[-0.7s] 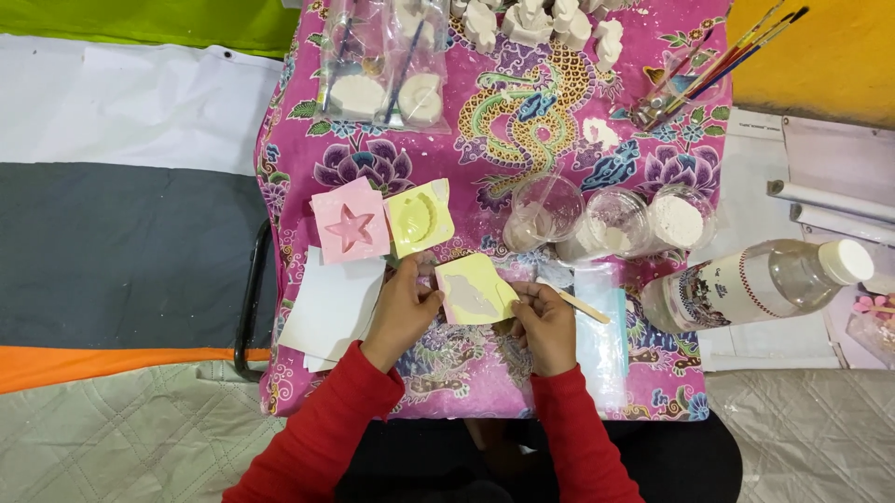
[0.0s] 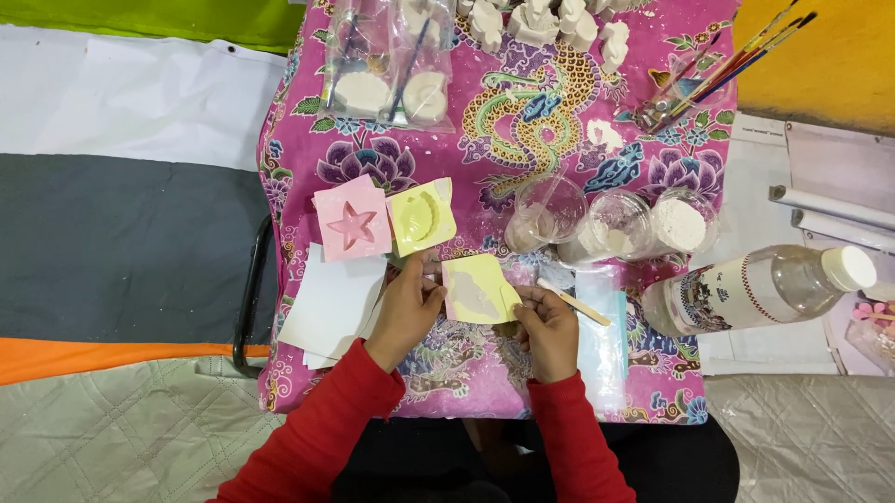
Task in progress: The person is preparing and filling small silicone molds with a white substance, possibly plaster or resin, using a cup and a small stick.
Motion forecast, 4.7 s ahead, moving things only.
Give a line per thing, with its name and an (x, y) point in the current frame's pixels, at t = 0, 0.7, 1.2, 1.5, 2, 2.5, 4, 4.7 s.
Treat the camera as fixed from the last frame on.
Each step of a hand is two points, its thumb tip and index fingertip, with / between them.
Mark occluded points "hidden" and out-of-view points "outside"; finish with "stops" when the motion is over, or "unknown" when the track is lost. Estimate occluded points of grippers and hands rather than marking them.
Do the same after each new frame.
teal card: (607, 335) (607, 335) (607, 335) (607, 335) (607, 335) (607, 335) (663, 330) (598, 331)
left hand: (443, 291)/(435, 252) (442, 292)/(435, 256) (443, 292)/(438, 256) (443, 291)/(437, 255) (444, 292)/(435, 257) (443, 292)/(435, 257) (442, 292)/(436, 258) (446, 289)/(439, 271)
right hand: (519, 308)/(520, 292) (523, 306)/(523, 290) (521, 302)/(524, 283) (523, 303)/(524, 286) (521, 306)/(522, 290) (519, 305)/(520, 289) (713, 348)/(711, 339) (637, 328)/(645, 315)

